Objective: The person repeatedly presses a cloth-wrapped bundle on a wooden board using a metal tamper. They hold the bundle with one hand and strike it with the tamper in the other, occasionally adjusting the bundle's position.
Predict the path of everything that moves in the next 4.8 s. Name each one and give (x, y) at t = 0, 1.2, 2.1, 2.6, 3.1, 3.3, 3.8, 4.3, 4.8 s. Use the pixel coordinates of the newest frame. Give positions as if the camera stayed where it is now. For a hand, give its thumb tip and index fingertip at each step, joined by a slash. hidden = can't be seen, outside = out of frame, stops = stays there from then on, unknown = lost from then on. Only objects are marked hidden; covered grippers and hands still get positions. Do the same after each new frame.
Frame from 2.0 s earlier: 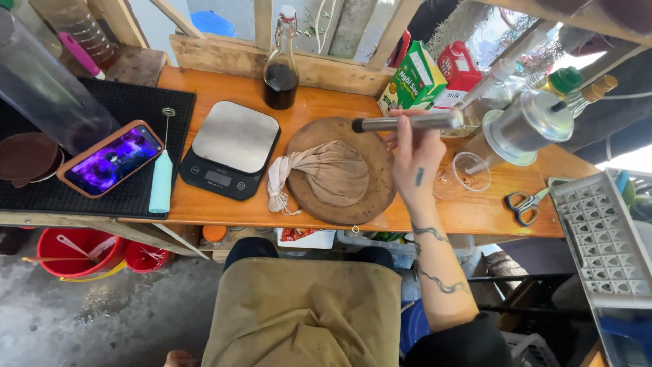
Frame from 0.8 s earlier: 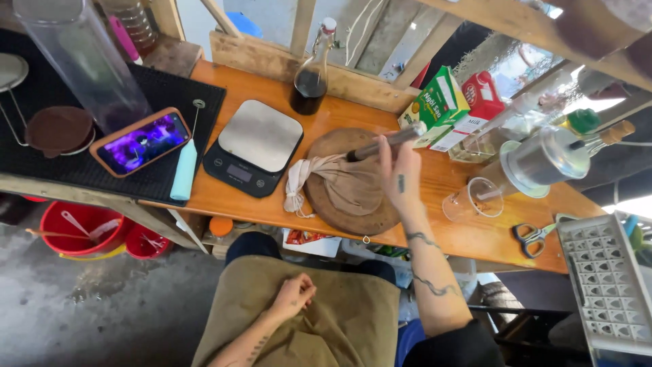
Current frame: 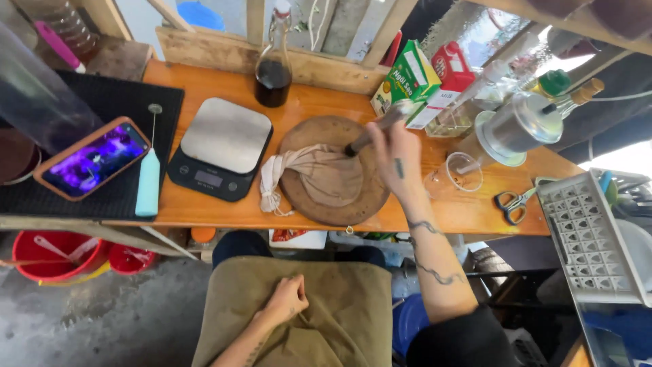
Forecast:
metal tamper with black tip: (379, 128) (420, 136) (393, 138) (396, 147) (397, 146) (398, 146) (381, 135) (358, 125) (364, 129)
right hand: (372, 126)/(377, 126) (416, 128)/(407, 130) (386, 134)/(385, 132) (388, 146)/(388, 145) (390, 146)/(392, 143) (388, 147)/(394, 142) (373, 136)/(376, 131) (349, 128)/(352, 122) (355, 132)/(357, 126)

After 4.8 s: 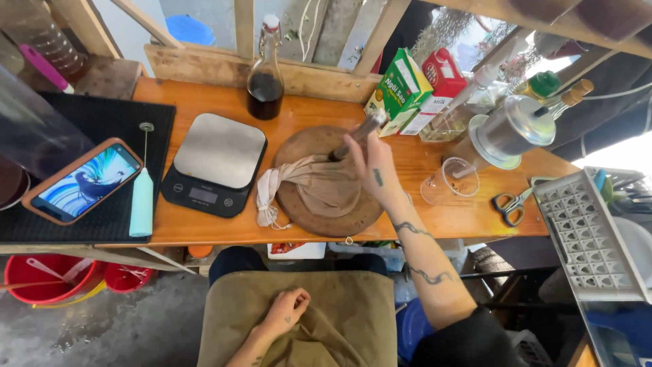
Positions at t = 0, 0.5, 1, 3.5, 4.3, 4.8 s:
metal tamper with black tip: (358, 136) (379, 143) (396, 153) hidden hidden (389, 168)
right hand: (348, 140)/(350, 133) (373, 143)/(374, 142) (393, 149)/(386, 151) unknown

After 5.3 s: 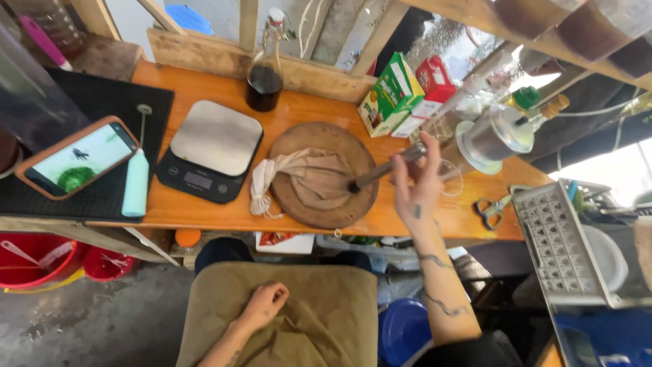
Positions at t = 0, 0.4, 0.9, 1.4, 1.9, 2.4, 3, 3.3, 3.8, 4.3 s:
metal tamper with black tip: (388, 167) (402, 177) (401, 191) (402, 194) (399, 186) (390, 181) (405, 181) (409, 173) (402, 168) (388, 161)
right hand: (402, 162)/(430, 141) (415, 170)/(443, 148) (414, 190)/(446, 172) (409, 187)/(425, 174) (408, 174)/(434, 157) (402, 174)/(425, 156) (416, 169)/(443, 153) (420, 166)/(450, 149) (411, 155)/(443, 136) (402, 154)/(430, 135)

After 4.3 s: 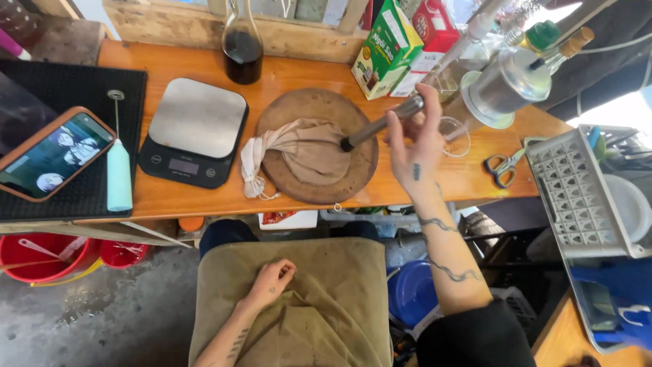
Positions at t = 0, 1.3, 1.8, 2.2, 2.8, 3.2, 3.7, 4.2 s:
metal tamper with black tip: (383, 122) (410, 127) (363, 272) (357, 274) (359, 267) (355, 268) (342, 278) (341, 283)
left hand: (294, 268)/(295, 270) (294, 270)/(296, 272) (281, 279)/(280, 278) (284, 288)/(284, 286) (283, 298)/(285, 283) (287, 286)/(289, 281) (287, 246)/(290, 238) (234, 171)/(267, 150)
right hand: (398, 113)/(428, 87) (440, 115)/(482, 103) (389, 251)/(393, 243) (370, 253)/(377, 245) (368, 249)/(372, 248) (365, 252)/(371, 242) stops

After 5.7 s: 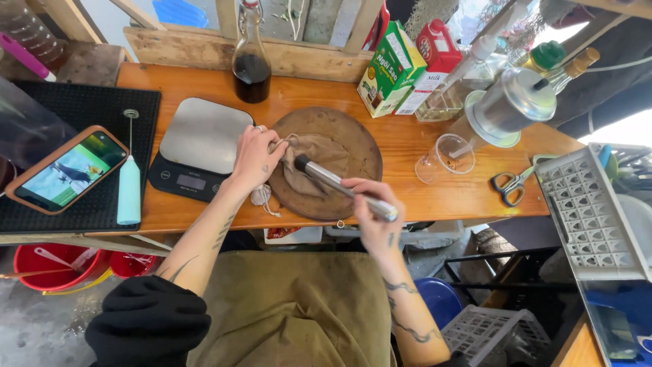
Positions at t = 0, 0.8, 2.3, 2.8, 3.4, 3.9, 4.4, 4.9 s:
metal tamper with black tip: (343, 187) (336, 202) (351, 199) (353, 197) (360, 197) (363, 205) (389, 194) (373, 167)
left hand: (285, 145)/(276, 148) (284, 148)/(275, 144) (285, 163)/(275, 164) (284, 163)/(274, 164) (283, 161)/(275, 165) (283, 161)/(275, 165) (284, 161)/(275, 164) (286, 159)/(277, 160)
right hand: (360, 190)/(359, 191) (351, 230)/(346, 223) (360, 235)/(361, 242) (363, 234)/(364, 244) (368, 233)/(366, 249) (369, 238)/(367, 257) (401, 202)/(409, 192) (366, 158)/(369, 152)

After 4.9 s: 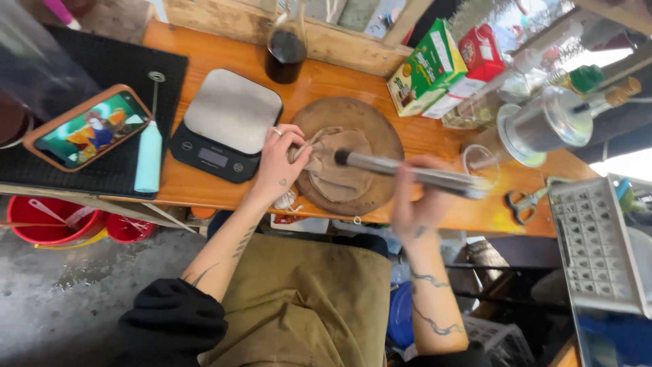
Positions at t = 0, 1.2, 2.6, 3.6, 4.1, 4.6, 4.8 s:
metal tamper with black tip: (407, 171) (365, 129) (419, 118) (394, 104) (406, 116) stops
right hand: (403, 162)/(405, 155) (392, 117)/(390, 116) (408, 111)/(404, 112) (386, 96)/(386, 96) (407, 102)/(403, 110) (407, 107)/(401, 120) (397, 116)/(400, 126)

